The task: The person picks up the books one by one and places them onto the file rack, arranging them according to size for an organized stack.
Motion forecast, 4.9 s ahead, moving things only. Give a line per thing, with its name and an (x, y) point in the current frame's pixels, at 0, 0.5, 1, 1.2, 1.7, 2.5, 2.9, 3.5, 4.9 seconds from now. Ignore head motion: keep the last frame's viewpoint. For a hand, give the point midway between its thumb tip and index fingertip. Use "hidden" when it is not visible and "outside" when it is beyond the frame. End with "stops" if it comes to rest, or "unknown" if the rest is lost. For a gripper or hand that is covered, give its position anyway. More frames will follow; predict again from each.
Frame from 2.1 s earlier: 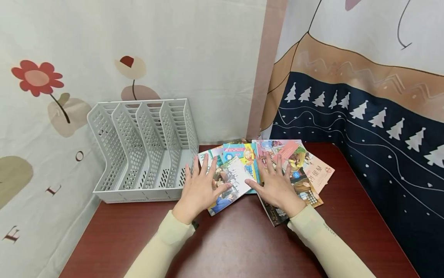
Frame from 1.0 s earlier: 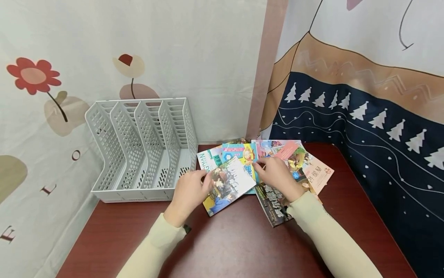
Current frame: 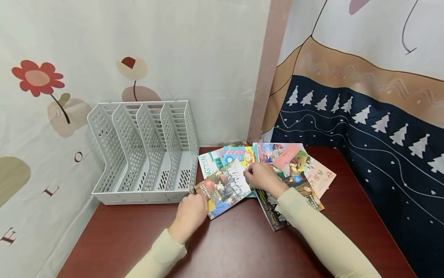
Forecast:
small green illustrated Sherlock Holmes book: (223, 189) (225, 188) (226, 185) (229, 179) (239, 175) (248, 173) (249, 173) (253, 184) (242, 160)
left hand: (197, 203) (197, 202) (198, 200) (199, 198) (206, 178) (217, 168) (217, 167) (232, 180) (222, 166)
right hand: (240, 176) (242, 174) (238, 170) (241, 167) (257, 167) (263, 161) (262, 158) (257, 160) (244, 167)

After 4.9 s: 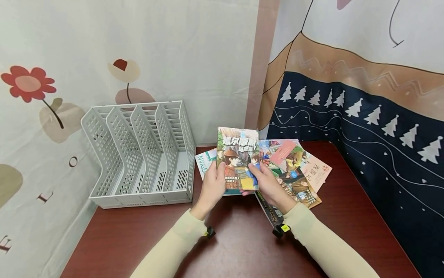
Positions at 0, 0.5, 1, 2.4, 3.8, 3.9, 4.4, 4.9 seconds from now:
small green illustrated Sherlock Holmes book: (238, 158) (238, 159) (241, 163) (199, 155) (166, 142) (164, 141) (154, 136) (165, 133)
left hand: (218, 165) (218, 167) (211, 144) (183, 133) (147, 132) (146, 131) (136, 125) (147, 125)
right hand: (240, 165) (242, 162) (249, 159) (225, 172) (179, 176) stops

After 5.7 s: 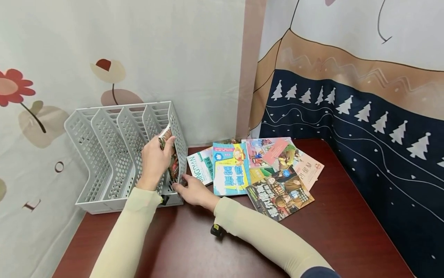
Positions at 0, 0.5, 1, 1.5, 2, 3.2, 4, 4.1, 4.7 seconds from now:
left hand: (163, 142) (169, 139) (168, 140) (169, 140) (168, 140) (211, 162) (245, 205) (246, 206) (244, 202)
right hand: (172, 178) (171, 179) (171, 179) (172, 179) (172, 179) (242, 165) (296, 175) (297, 179) (297, 182)

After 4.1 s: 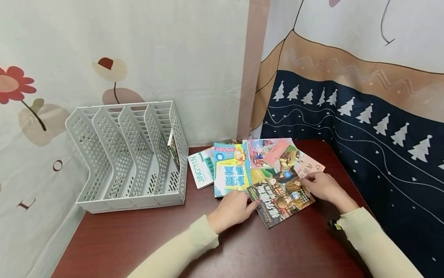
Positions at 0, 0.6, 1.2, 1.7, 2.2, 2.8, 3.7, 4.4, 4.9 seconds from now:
dark brown illustrated Sherlock Holmes book: (280, 198) (281, 198) (284, 197) (291, 189) (290, 176) (256, 164) (239, 167) (241, 177) (242, 177)
left hand: (247, 207) (245, 202) (249, 200) (257, 200) (256, 185) (221, 156) (210, 155) (217, 158) (215, 157)
right hand: (298, 180) (298, 183) (298, 180) (300, 166) (301, 154) (267, 145) (248, 147) (240, 160) (242, 159)

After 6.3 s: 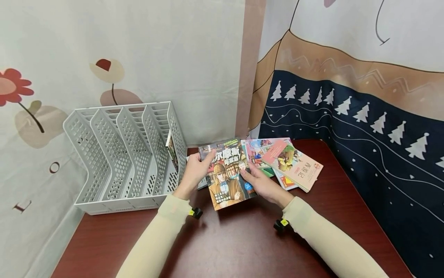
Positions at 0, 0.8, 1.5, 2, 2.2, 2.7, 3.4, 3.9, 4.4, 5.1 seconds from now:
dark brown illustrated Sherlock Holmes book: (228, 173) (213, 167) (184, 159) (160, 152) (151, 150) (133, 157) (147, 149) (161, 141) (168, 147) (170, 151)
left hand: (205, 158) (191, 157) (162, 153) (136, 146) (128, 141) (106, 149) (126, 142) (147, 137) (156, 139) (161, 140)
right hand: (236, 164) (228, 173) (210, 179) (186, 180) (178, 180) (172, 184) stops

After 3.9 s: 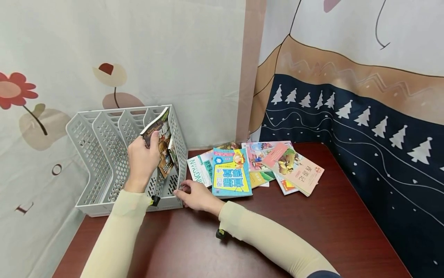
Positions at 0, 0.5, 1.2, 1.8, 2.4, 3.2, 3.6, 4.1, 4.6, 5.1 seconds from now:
dark brown illustrated Sherlock Holmes book: (160, 144) (167, 150) (169, 154) (172, 154) (170, 149) stops
blue and yellow book: (231, 172) (231, 172) (231, 172) (231, 172) (231, 172) (231, 172) (231, 172) (230, 172) (229, 171) (228, 163)
left hand: (148, 139) (157, 141) (161, 142) (165, 149) (169, 145) (203, 158) (208, 166) (209, 173) (209, 174) (208, 166)
right hand: (170, 188) (170, 189) (171, 188) (171, 188) (180, 190) (209, 169) (230, 164) (241, 173) (236, 175) (236, 166)

